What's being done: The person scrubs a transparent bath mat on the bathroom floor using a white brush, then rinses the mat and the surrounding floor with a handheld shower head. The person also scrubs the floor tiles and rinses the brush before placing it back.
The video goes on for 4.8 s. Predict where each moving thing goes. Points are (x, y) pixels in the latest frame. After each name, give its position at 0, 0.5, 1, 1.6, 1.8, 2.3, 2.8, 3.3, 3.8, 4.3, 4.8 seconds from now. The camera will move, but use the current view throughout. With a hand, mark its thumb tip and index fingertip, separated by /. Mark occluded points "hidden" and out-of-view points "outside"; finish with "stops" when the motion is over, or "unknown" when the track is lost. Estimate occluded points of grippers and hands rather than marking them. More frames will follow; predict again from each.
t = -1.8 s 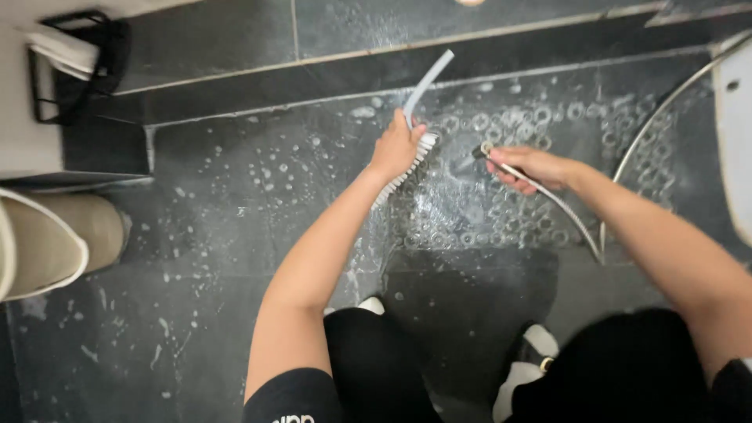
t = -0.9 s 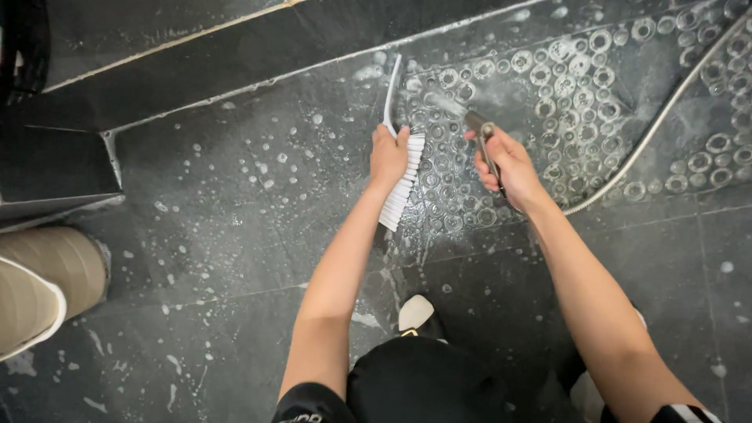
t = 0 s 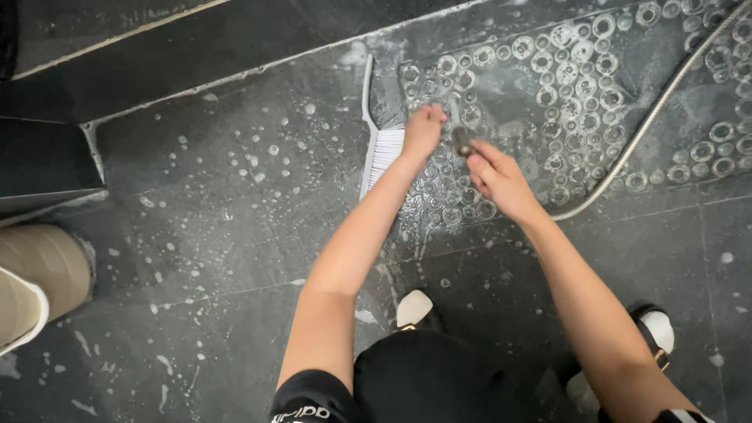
metal handheld shower head with hose: (469, 149) (471, 186) (501, 191) (506, 173) (524, 163) (597, 136) (570, 154) (546, 172) (500, 148) (487, 141) (454, 160)
transparent bath mat: (570, 120) (570, 120) (570, 120) (564, 122) (565, 119) (503, 72) (492, 96) (458, 105) (461, 121) (461, 119) (470, 119)
left hand: (441, 105)/(445, 118) (472, 132)/(478, 144) (448, 157)/(417, 118) (441, 133)/(409, 124) (460, 132)/(435, 123) (423, 11)/outside (437, 67)/(441, 45) (500, 178)/(501, 152) (439, 90)/(452, 105) (376, 91)/(343, 97) (388, 88)/(393, 90)
right hand: (469, 161)/(460, 150) (466, 200)/(465, 185) (490, 209)/(489, 174) (497, 188)/(496, 168) (510, 177)/(512, 162) (584, 146)/(571, 143) (595, 148)/(550, 146) (557, 172)/(528, 167) (503, 159)/(489, 159) (493, 149)/(476, 143) (465, 161)/(448, 158)

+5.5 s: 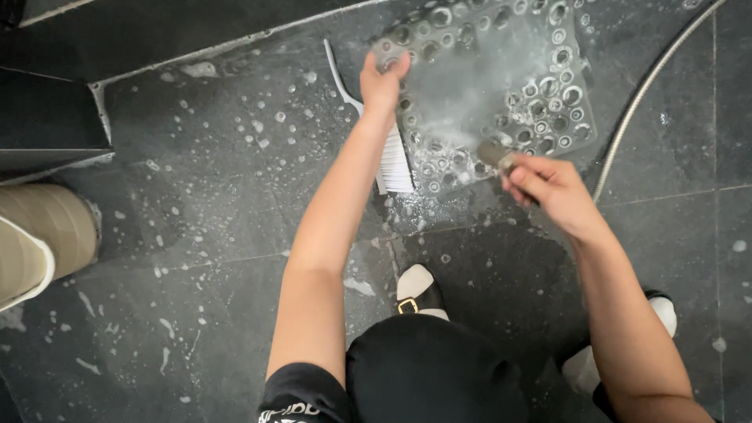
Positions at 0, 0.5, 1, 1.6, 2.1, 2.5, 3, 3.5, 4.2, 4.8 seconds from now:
white scrub brush: (388, 141) (388, 141) (375, 129) (373, 123) (376, 127) (391, 156) (343, 117) (452, 37) (509, 62) (420, 109)
metal handheld shower head with hose: (504, 162) (492, 153) (495, 166) (533, 152) (503, 180) (535, 159) (560, 138) (591, 118) (605, 134) (563, 167)
left hand: (409, 59)/(394, 42) (396, 89)/(397, 82) (391, 107)/(373, 81) (479, 144)/(484, 148) (353, 137)/(365, 108) (383, 170)/(381, 142) (355, 144)/(323, 121) (443, 79)/(440, 41) (481, 95)/(474, 73) (422, 144)/(401, 134)
right hand: (512, 171)/(501, 179) (500, 165)/(485, 156) (502, 174)/(491, 179) (527, 172)/(523, 163) (508, 189)/(505, 174) (542, 168)/(527, 171) (565, 148)/(545, 150) (599, 129)/(573, 120) (613, 143)/(591, 133) (564, 179)/(551, 173)

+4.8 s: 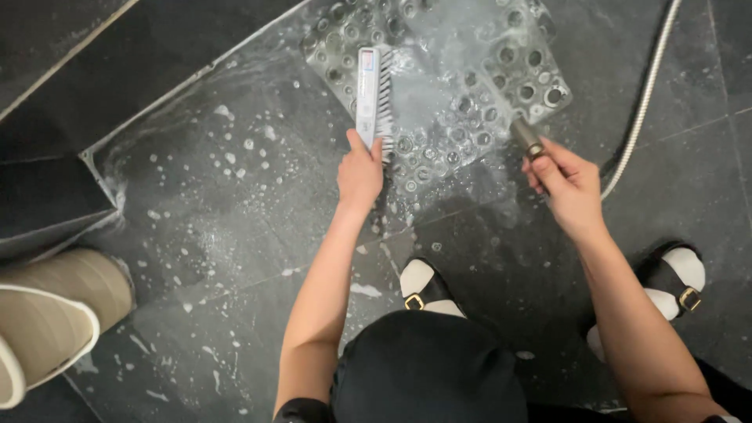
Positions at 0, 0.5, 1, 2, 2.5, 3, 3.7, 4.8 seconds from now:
white scrub brush: (371, 118) (340, 138) (298, 154) (282, 168) stops
metal handheld shower head with hose: (532, 146) (462, 213) (419, 204) (442, 218) (457, 194) (475, 166) (504, 123) (410, 188)
transparent bath mat: (435, 80) (435, 80) (435, 80) (391, 66) (392, 72) (392, 71) (391, 62) (433, 93)
left hand: (389, 147)/(366, 140) (354, 156)/(334, 158) (320, 158)/(290, 158) (305, 70)/(295, 59) (415, 121)/(408, 102) (442, 141)/(435, 100) (436, 136)/(440, 102) (324, 68)/(325, 69)
right hand: (534, 160)/(523, 154) (469, 220)/(462, 201) (431, 217)/(420, 193) (454, 229)/(442, 202) (462, 208)/(461, 182) (475, 186)/(478, 159) (502, 144)/(500, 113) (425, 198)/(411, 171)

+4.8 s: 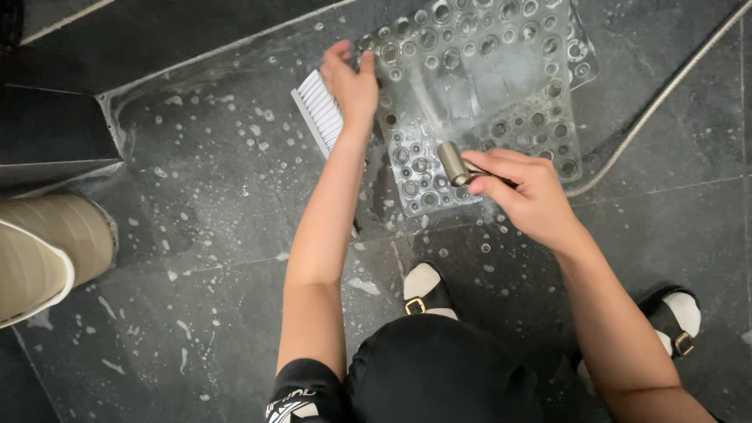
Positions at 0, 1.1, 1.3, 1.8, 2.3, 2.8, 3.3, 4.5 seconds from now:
metal handheld shower head with hose: (461, 172) (481, 173) (493, 154) (494, 165) (484, 191) (461, 191) (459, 184) (510, 165)
transparent bath mat: (472, 100) (471, 92) (474, 92) (474, 94) (464, 97) (470, 100) (476, 99) (505, 123)
left hand: (374, 54)/(374, 56) (416, 89)/(374, 51) (420, 104)/(379, 60) (433, 122)/(405, 90) (461, 163)/(460, 148) (415, 140)/(430, 132) (432, 153)/(365, 132) (472, 117)/(438, 76)
right hand: (473, 184)/(465, 155) (490, 192)/(483, 159) (501, 175)/(498, 144) (507, 173)/(505, 142) (497, 199)/(485, 170) (474, 207)/(462, 181) (472, 197)/(462, 169) (514, 182)/(518, 155)

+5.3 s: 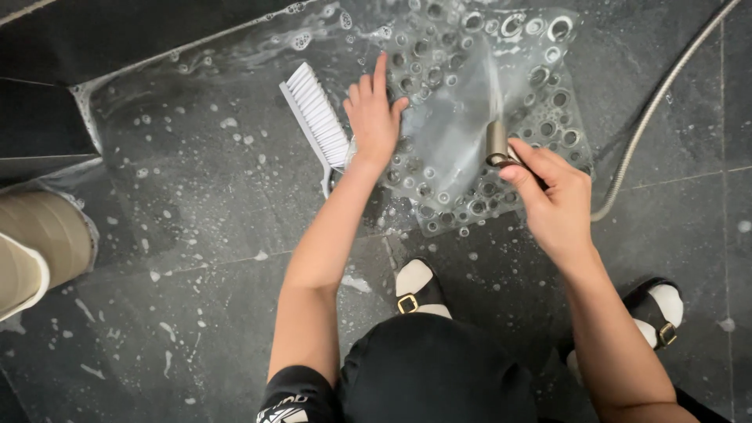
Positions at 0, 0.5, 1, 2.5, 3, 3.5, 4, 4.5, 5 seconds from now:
metal handheld shower head with hose: (502, 153) (515, 140) (518, 135) (546, 136) (514, 159) (469, 186) (524, 170) (548, 171) (555, 172)
transparent bath mat: (476, 115) (480, 119) (463, 110) (463, 108) (471, 108) (466, 108) (459, 106) (463, 97) (465, 99)
left hand: (407, 101)/(382, 54) (504, 151)/(506, 91) (471, 129)/(466, 85) (456, 160)/(492, 122) (390, 98)/(424, 59) (438, 110)/(441, 103) (479, 241)/(488, 178) (487, 187)/(482, 177) (395, 84)/(407, 79)
right hand: (503, 171)/(510, 143) (515, 158)/(527, 129) (519, 153)/(529, 126) (552, 150)/(559, 122) (527, 172)/(526, 142) (482, 203)/(474, 172) (531, 191)/(526, 169) (554, 188)/(556, 157) (565, 192)/(563, 158)

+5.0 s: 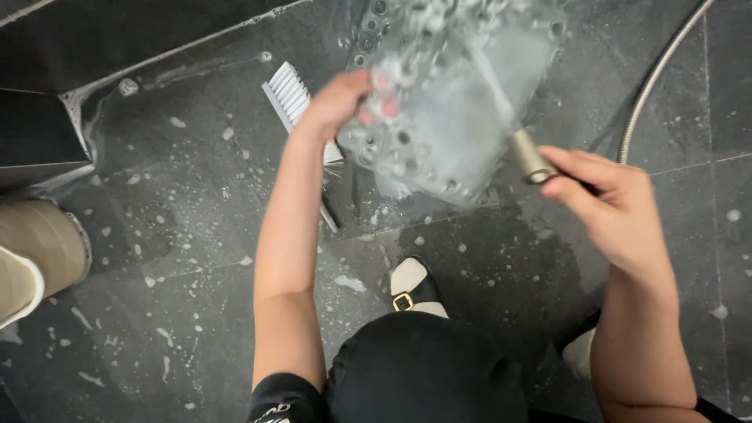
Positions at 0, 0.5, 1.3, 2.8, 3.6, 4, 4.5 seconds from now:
metal handheld shower head with hose: (537, 166) (462, 181) (451, 145) (417, 226) (448, 177) (452, 136) (487, 149)
transparent bath mat: (449, 96) (446, 98) (445, 97) (446, 96) (439, 95) (438, 89) (438, 76)
left hand: (381, 83)/(393, 78) (388, 122)/(378, 115) (376, 111)/(381, 108) (368, 147)/(373, 124) (340, 118)/(340, 90) (483, 179)/(476, 129) (456, 147)/(450, 114)
right hand: (547, 185)/(544, 151) (474, 193)/(468, 166) (456, 166)/(456, 135) (429, 236)/(420, 215) (455, 198)/(451, 172) (457, 156)/(460, 126) (494, 166)/(498, 137)

